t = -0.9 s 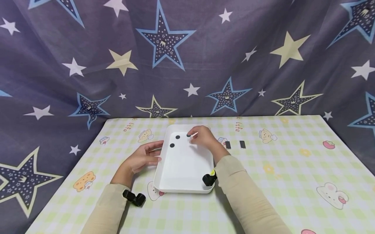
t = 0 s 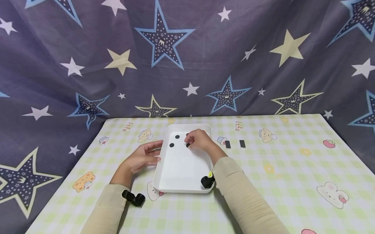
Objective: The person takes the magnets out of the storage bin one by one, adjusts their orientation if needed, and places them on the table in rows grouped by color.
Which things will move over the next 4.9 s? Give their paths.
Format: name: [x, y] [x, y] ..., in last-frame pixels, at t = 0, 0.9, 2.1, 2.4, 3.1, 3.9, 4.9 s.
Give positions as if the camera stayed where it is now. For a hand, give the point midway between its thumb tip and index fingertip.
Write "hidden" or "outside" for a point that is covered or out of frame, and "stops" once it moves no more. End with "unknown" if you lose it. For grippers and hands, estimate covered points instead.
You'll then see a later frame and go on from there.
round black magnet: [188, 145] [185, 142] [199, 134] [205, 136] [218, 142] [222, 151] [223, 156]
right hand: [183, 145] [180, 141] [194, 135] [200, 137] [212, 143] [218, 152] [217, 156]

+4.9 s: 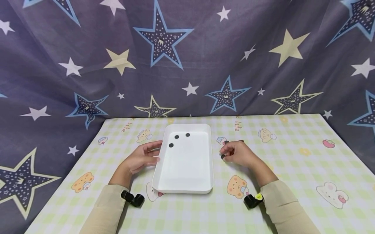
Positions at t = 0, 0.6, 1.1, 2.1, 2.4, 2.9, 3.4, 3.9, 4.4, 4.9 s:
right hand: [217, 156] [214, 151] [211, 148] [198, 145] [193, 142] [181, 139] [173, 139] [168, 139] [167, 142] [167, 145]

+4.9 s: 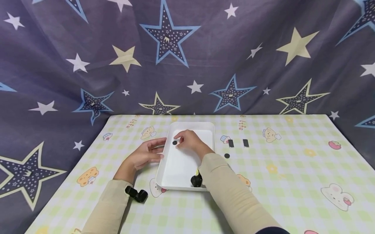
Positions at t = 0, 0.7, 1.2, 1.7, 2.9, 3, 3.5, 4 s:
round black magnet: [175, 143] [175, 144] [175, 144] [177, 141] [186, 138] [187, 138] [192, 139] [199, 140]
right hand: [171, 142] [171, 144] [171, 144] [173, 143] [182, 139] [183, 139] [187, 139] [194, 140]

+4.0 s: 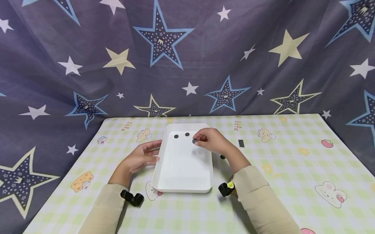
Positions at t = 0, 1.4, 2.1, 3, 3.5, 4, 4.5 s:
round black magnet: [195, 141] [212, 144] [222, 146] [233, 150] [236, 155] stops
right hand: [190, 141] [208, 143] [217, 146] [228, 151] stops

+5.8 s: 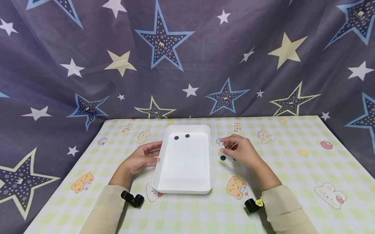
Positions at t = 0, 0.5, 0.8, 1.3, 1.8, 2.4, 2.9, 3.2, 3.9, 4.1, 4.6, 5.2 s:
right hand: [215, 145] [204, 138] [196, 135] [187, 134] [182, 134] [183, 135] [183, 136] [183, 136] [182, 139] [182, 140] [182, 139] [182, 137]

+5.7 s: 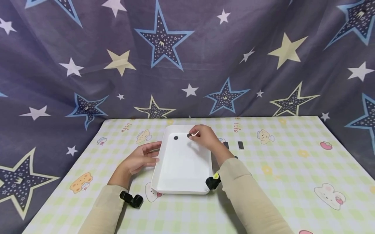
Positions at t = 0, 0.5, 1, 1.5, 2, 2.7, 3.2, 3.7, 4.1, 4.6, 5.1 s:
round black magnet: [189, 135] [192, 134] [198, 136] [204, 138] [212, 139] [226, 141] [237, 145] [244, 150] [247, 154] [248, 157] [248, 158]
right hand: [185, 136] [188, 135] [194, 136] [199, 138] [207, 139] [221, 141] [232, 146] [240, 151] [243, 154] stops

